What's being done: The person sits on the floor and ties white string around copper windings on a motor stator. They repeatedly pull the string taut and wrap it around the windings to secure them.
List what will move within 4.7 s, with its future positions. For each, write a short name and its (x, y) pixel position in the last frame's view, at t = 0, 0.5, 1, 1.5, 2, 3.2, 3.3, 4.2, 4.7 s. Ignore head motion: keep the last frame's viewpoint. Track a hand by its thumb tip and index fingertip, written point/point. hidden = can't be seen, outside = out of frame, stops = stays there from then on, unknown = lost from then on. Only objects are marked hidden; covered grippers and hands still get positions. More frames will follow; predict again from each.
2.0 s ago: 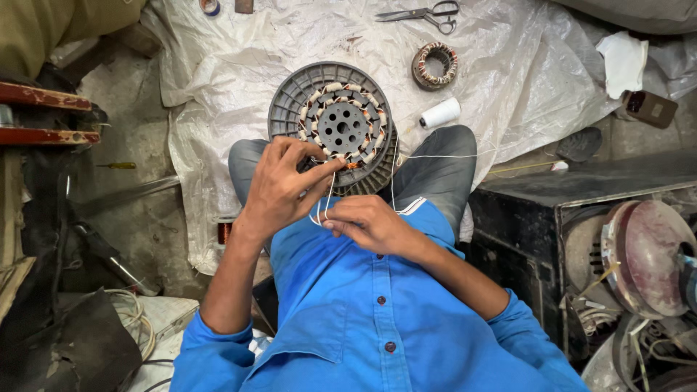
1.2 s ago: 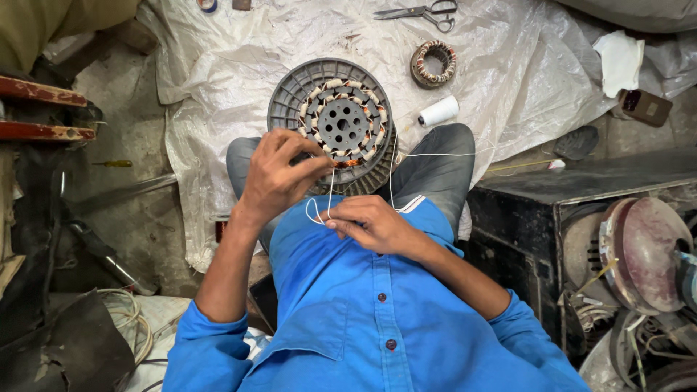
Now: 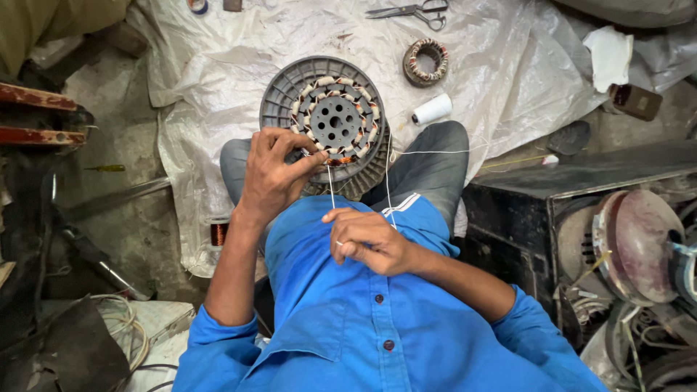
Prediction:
white string: (332, 196) (331, 197) (334, 197) (389, 222) (396, 233) (372, 217) (371, 219) (343, 225) (252, 162)
left hand: (320, 171)/(327, 155) (317, 172)/(330, 159) (322, 165)/(327, 155) (354, 232)/(355, 218) (369, 271)/(368, 254) (331, 237)/(325, 215) (357, 268)/(354, 226) (338, 245)/(344, 219) (168, 165)/(128, 143)
right hand: (343, 250)/(347, 260) (333, 256)/(334, 261) (339, 264)/(341, 263) (454, 228)/(437, 234) (444, 207)/(433, 209) (396, 226)/(397, 219) (370, 242)/(371, 235) (355, 232)/(355, 222) (401, 184)/(403, 176)

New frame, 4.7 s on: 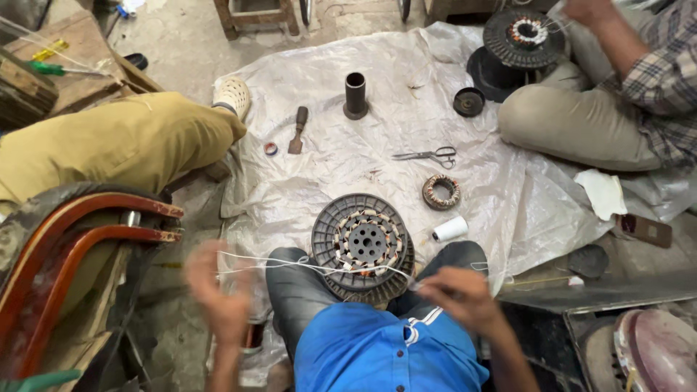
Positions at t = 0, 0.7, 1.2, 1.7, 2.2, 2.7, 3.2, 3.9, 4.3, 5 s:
white string: (305, 265) (299, 266) (347, 277) (270, 278) (346, 336) (376, 314) (332, 273) (333, 273) (342, 270) (342, 269)
left hand: (246, 262)/(225, 244) (218, 265)/(178, 256) (291, 275)/(297, 275) (92, 302)/(118, 296) (296, 279)/(298, 270) (358, 301)/(355, 293) (353, 298)/(347, 294) (348, 283)/(345, 284) (344, 278)/(341, 275) (351, 282)/(340, 271)
right hand: (422, 292)/(423, 286) (430, 291)/(430, 283) (429, 284)/(429, 277) (456, 259)/(456, 249) (403, 311)/(400, 301) (405, 288)/(395, 280) (373, 307)/(370, 300) (372, 277)/(372, 274) (377, 259)/(376, 256) (369, 258)/(370, 254)

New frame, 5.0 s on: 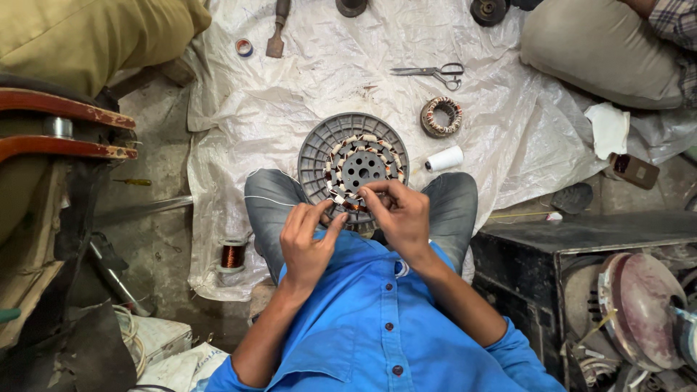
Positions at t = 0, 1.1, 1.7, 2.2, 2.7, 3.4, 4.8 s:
white string: (333, 201) (338, 199) (338, 210) (347, 218) (335, 221) (340, 251) (355, 212)
left hand: (342, 215)/(330, 203) (318, 269)/(316, 266) (324, 342)/(320, 330) (293, 328)/(294, 318) (258, 318)/(253, 313) (352, 334)/(355, 329) (335, 242)/(341, 234)
right hand: (365, 190)/(366, 185) (367, 213)/(367, 193) (340, 270)/(331, 255) (370, 219)/(364, 217) (339, 232)/(324, 225) (360, 295)/(344, 253) (417, 241)/(412, 239)

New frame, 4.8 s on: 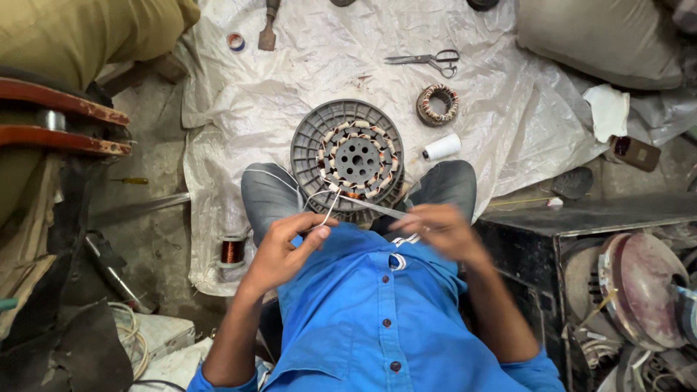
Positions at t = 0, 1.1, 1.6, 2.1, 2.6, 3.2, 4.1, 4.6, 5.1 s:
white string: (348, 200) (404, 183) (395, 192) (333, 203) (405, 194) (354, 199) (365, 191) (359, 192) (351, 181)
left hand: (328, 231)/(335, 223) (319, 236)/(323, 232) (316, 234)/(319, 231) (327, 243)/(329, 239) (323, 229)/(331, 223) (356, 208)/(363, 195) (344, 203)/(350, 200) (346, 203)/(345, 189) (348, 201)/(346, 188)
right hand: (413, 228)/(408, 227) (608, 162)/(634, 153) (499, 217)/(493, 200) (382, 224)/(384, 201) (552, 160)/(545, 154) (360, 219)/(360, 208) (365, 214)/(368, 208) (359, 219)/(364, 211) (356, 186)/(363, 182)

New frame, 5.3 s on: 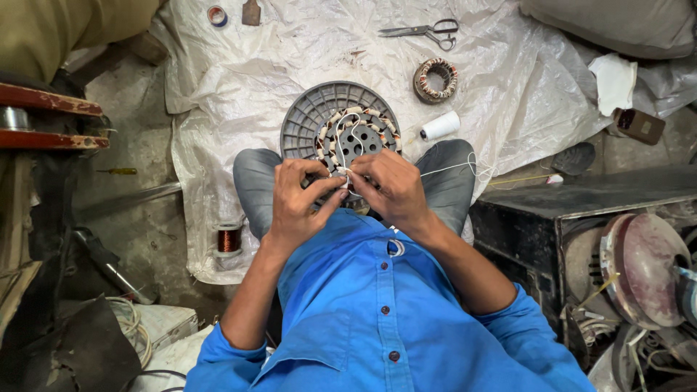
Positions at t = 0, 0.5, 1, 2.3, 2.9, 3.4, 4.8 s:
white string: (345, 172) (347, 171) (358, 196) (336, 218) (360, 215) (347, 222) (355, 223)
left hand: (346, 194)/(339, 180) (347, 198)/(348, 180) (348, 197)/(347, 182) (345, 194)/(345, 181) (345, 196)/(346, 188) (341, 198)/(346, 186) (475, 365)/(519, 363)
right hand: (350, 176)/(357, 172) (358, 178)/(360, 171) (374, 230)/(367, 209) (330, 254)/(319, 239) (359, 238)/(355, 226) (346, 256)/(341, 243) (358, 255)/(356, 247)

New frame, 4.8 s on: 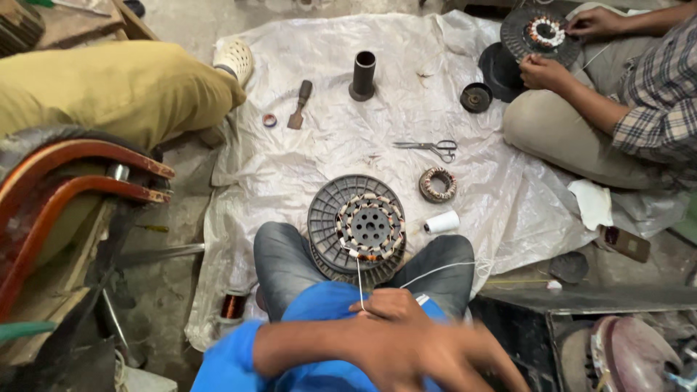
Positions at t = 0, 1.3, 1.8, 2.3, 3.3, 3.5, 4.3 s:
white string: (360, 289) (428, 293) (423, 262) (430, 287) (430, 264) (436, 282) (435, 260)
left hand: outside (401, 325)/(387, 322) (412, 286)/(417, 277) (415, 297)/(413, 259) (427, 290)/(421, 263) (420, 303)/(425, 300) (434, 286)/(430, 262)
right hand: (360, 318)/(359, 311) (497, 250)/(489, 231) (415, 323)/(409, 266) (459, 268)/(453, 271) (432, 291)/(426, 252) (453, 273)/(441, 243) (428, 315)/(419, 251)

